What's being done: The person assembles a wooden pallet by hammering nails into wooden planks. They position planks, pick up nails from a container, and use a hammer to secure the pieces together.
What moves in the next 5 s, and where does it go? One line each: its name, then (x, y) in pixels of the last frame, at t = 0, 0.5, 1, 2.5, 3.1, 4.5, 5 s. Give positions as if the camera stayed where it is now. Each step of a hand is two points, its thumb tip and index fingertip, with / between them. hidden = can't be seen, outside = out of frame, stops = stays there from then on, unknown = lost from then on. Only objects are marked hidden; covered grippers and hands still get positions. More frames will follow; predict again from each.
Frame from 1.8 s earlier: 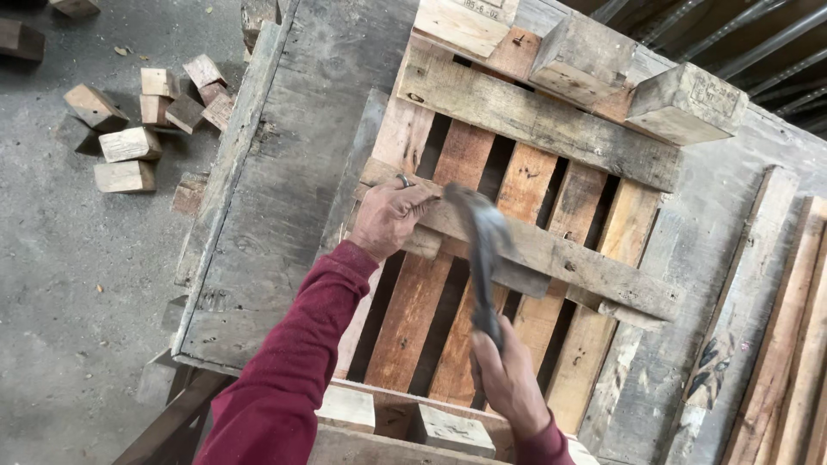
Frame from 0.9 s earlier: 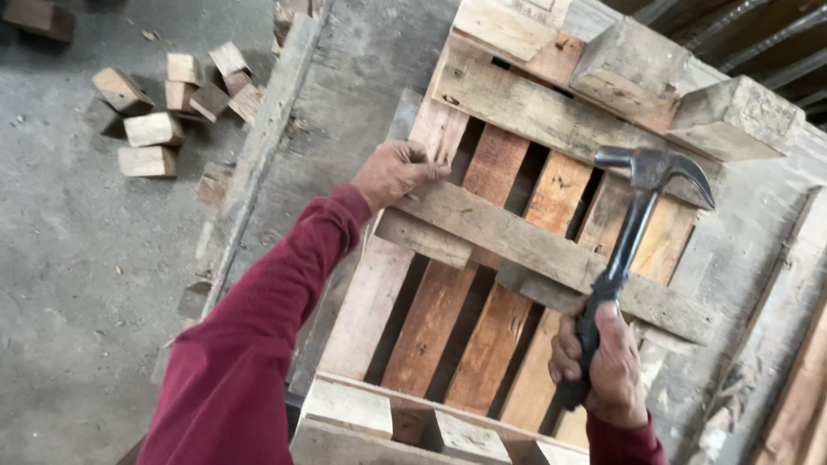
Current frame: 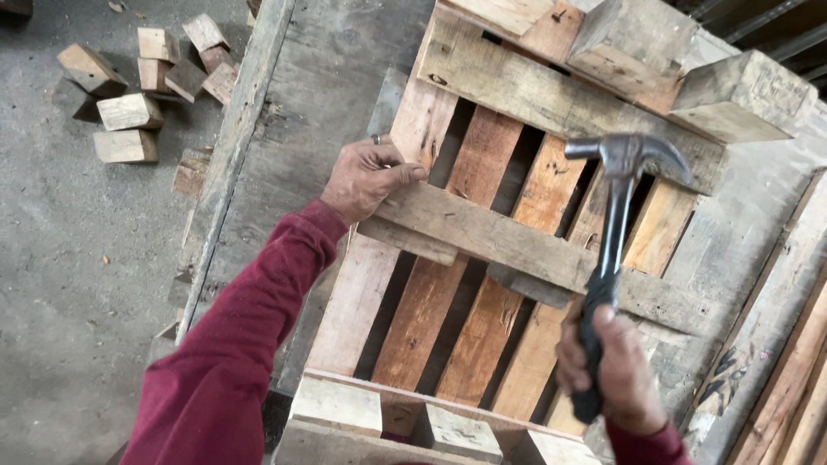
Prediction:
claw hammer with black grip: (610, 252) (557, 300) (605, 297) (502, 273) (501, 276) (489, 312) (496, 316)
small metal nail: hidden hidden hidden hidden (357, 132) (367, 241) (383, 207)
left hand: (419, 173)/(405, 185) (412, 166)/(390, 179) (404, 160)/(393, 165) (299, 223)/(300, 208) (348, 151)/(343, 129) (363, 252)/(372, 238) (395, 206)/(387, 202)
right hand: (604, 316)/(572, 333) (544, 383)/(527, 376) (564, 381)/(539, 366) (488, 344)/(484, 335) (479, 323)/(478, 332) (468, 360)/(470, 343) (484, 368)/(479, 366)

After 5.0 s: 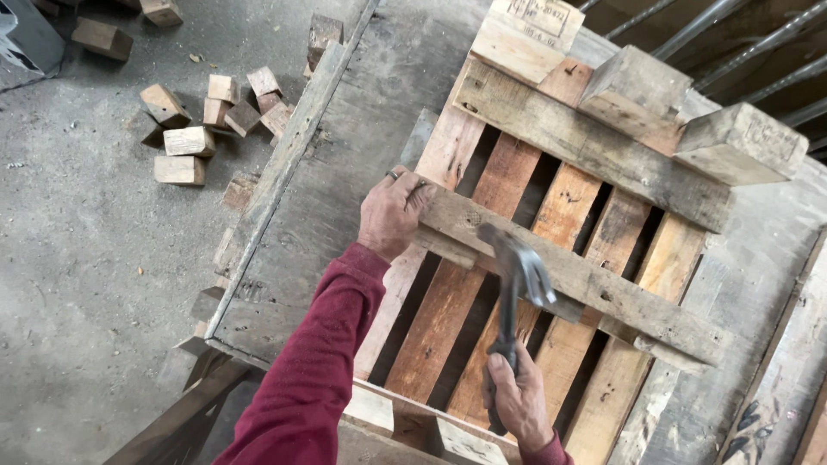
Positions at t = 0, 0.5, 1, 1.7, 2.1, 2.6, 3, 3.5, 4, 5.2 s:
claw hammer with black grip: (508, 310) (506, 281) (544, 265) (482, 242) (783, 313) (740, 352) (544, 287) (624, 355) (608, 364) (703, 425)
small metal nail: hidden hidden hidden hidden hidden hidden (406, 199) (513, 264) (556, 248) hidden
left hand: (432, 188)/(423, 188) (435, 193)/(428, 188) (382, 202)/(377, 185) (372, 200)/(369, 192) (369, 203)/(363, 196) (362, 205)/(366, 201) (389, 222)/(394, 200) (507, 258)/(513, 246) (550, 253)/(548, 247) (551, 185)/(558, 176)
right hand: (494, 358)/(489, 359) (490, 338)/(488, 336) (500, 324)/(495, 307) (507, 288)/(509, 301) (602, 297)/(586, 281) (637, 349)/(603, 306) (523, 343)/(513, 342) (597, 396)/(584, 397) (591, 404)/(579, 406) (635, 422)/(612, 407)

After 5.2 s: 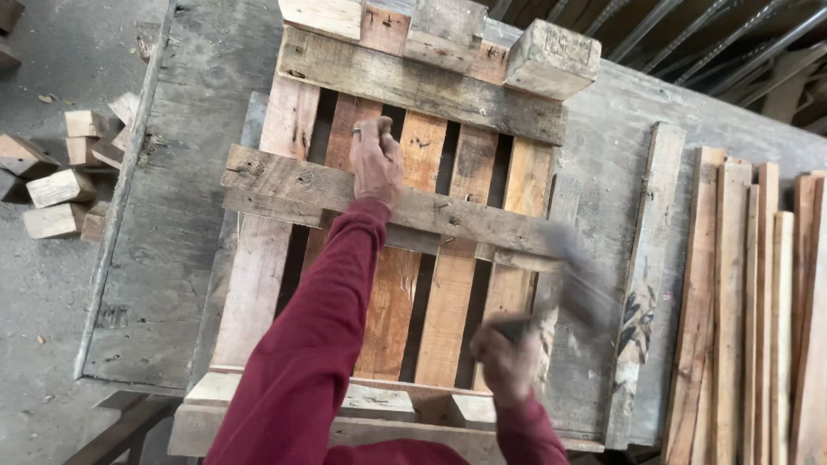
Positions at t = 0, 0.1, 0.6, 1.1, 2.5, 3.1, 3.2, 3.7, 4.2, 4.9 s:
claw hammer with black grip: (549, 307) (479, 270) (470, 272) (499, 271) (445, 265) (457, 271) (504, 240) (495, 228) (447, 270) (409, 343)
wooden pallet: (403, 226) (403, 226) (403, 226) (403, 226) (403, 226) (403, 226) (403, 226) (403, 226) (403, 226) (385, 217)
left hand: (386, 135)/(389, 125) (380, 134)/(379, 121) (381, 130)/(384, 123) (377, 135)/(379, 123) (401, 201)/(406, 188) (378, 145)/(368, 151) (375, 145)/(366, 150) (371, 139)/(363, 142) (372, 139)/(363, 143) (323, 400)/(304, 393)
right hand: (492, 325)/(478, 319) (479, 308)/(471, 314) (481, 304)/(473, 308) (499, 309)/(484, 311) (444, 313)/(442, 312) (461, 310)/(458, 317) (500, 309)/(486, 305) (499, 293)/(481, 294) (448, 299)/(445, 307) (426, 405)/(432, 381)

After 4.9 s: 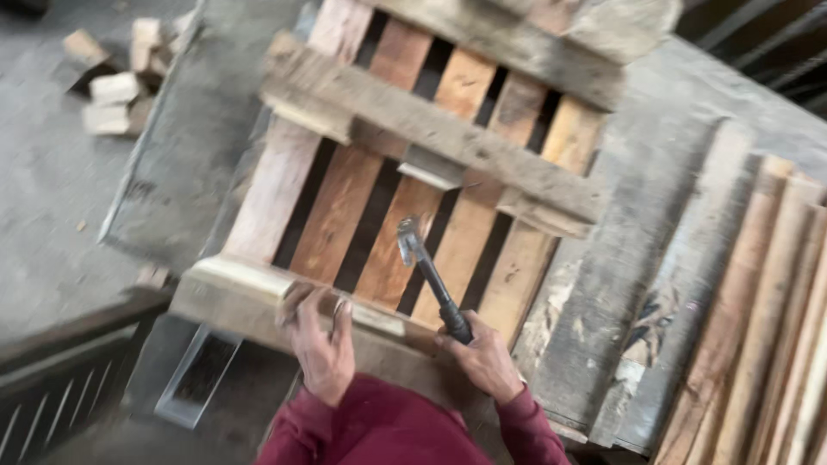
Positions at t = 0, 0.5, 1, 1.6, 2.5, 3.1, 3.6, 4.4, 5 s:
claw hammer with black grip: (433, 278) (399, 326) (381, 328) (599, 297) (474, 298) (480, 245) (587, 282) (618, 280) (419, 273)
wooden pallet: (433, 155) (422, 179) (426, 187) (419, 101) (398, 256) (425, 223) (348, 71) (428, 72) (428, 69)
left hand: (344, 304)/(328, 293) (305, 353)/(314, 337) (245, 300)/(250, 308) (513, 135)/(477, 136) (440, 327)/(418, 343) (444, 294)/(415, 307) (345, 98)/(305, 91) (570, 217)/(546, 159) (579, 218)/(551, 171)
right hand: (438, 337)/(447, 320) (427, 371)/(443, 355) (403, 386)/(413, 359) (555, 333)/(556, 323) (457, 361)/(466, 347) (461, 294)/(472, 284) (549, 318)/(562, 311) (603, 314)/(619, 300) (598, 100)/(614, 63)

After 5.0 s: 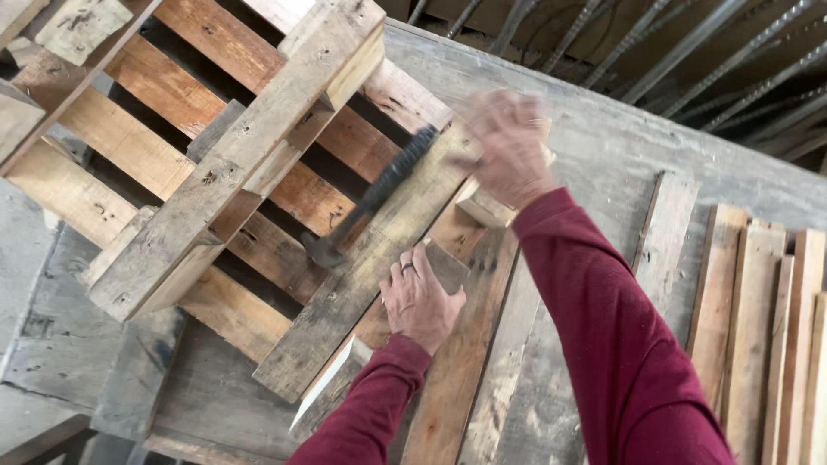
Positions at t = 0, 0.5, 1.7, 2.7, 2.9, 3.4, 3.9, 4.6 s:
claw hammer with black grip: (368, 203) (368, 203) (368, 203) (368, 203) (368, 203) (368, 203) (368, 203) (180, 371)
wooden pallet: (239, 161) (233, 174) (315, 266) (310, 221) (318, 207) (320, 201) (320, 198) (316, 220)
left hand: (459, 287)/(418, 240) (434, 341)/(401, 287) outside outside/(240, 417) outside/(247, 405) (238, 460)/(244, 399) (240, 462)/(247, 404) (241, 455)/(238, 389)
right hand: (447, 164)/(456, 123) (498, 201)/(503, 199) outside outside/(328, 456) outside/(328, 445) outside/(331, 449) outside/(333, 439) (285, 355)/(298, 343)

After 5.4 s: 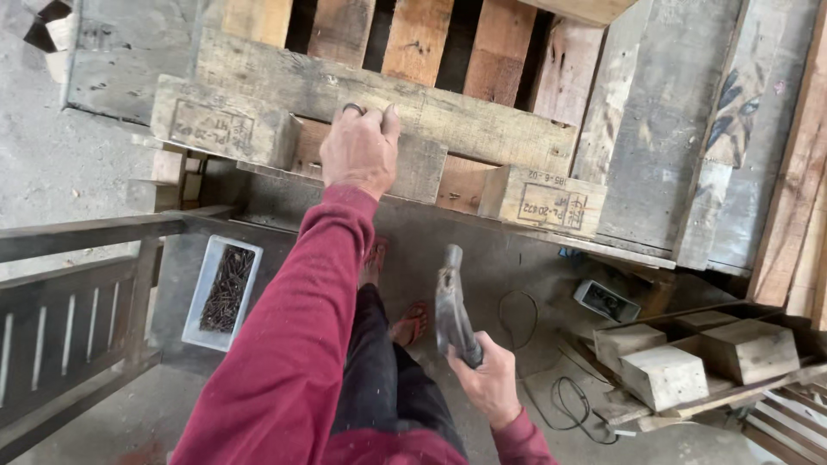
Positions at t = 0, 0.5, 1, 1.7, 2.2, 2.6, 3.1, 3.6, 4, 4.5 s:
claw hammer with black grip: (457, 323) (459, 244) (462, 234) (445, 246) (463, 275) (461, 324) (478, 310) (504, 280) (467, 238) (468, 235)
left hand: (395, 110)/(383, 124) (400, 102)/(383, 113) (428, 104)/(414, 124) (427, 101)/(416, 118) (430, 102)/(419, 112) (434, 105)/(420, 118) (432, 110)/(420, 119) (431, 108)/(417, 119) stops
right hand: (454, 352)/(465, 350) (456, 293)/(461, 301) (464, 268)/(449, 284) (442, 280)/(440, 296) (465, 286)/(471, 283) (453, 304)/(462, 298) (459, 329)/(447, 330) (472, 316)/(460, 309) (453, 278)/(436, 288) (458, 277)/(447, 287)

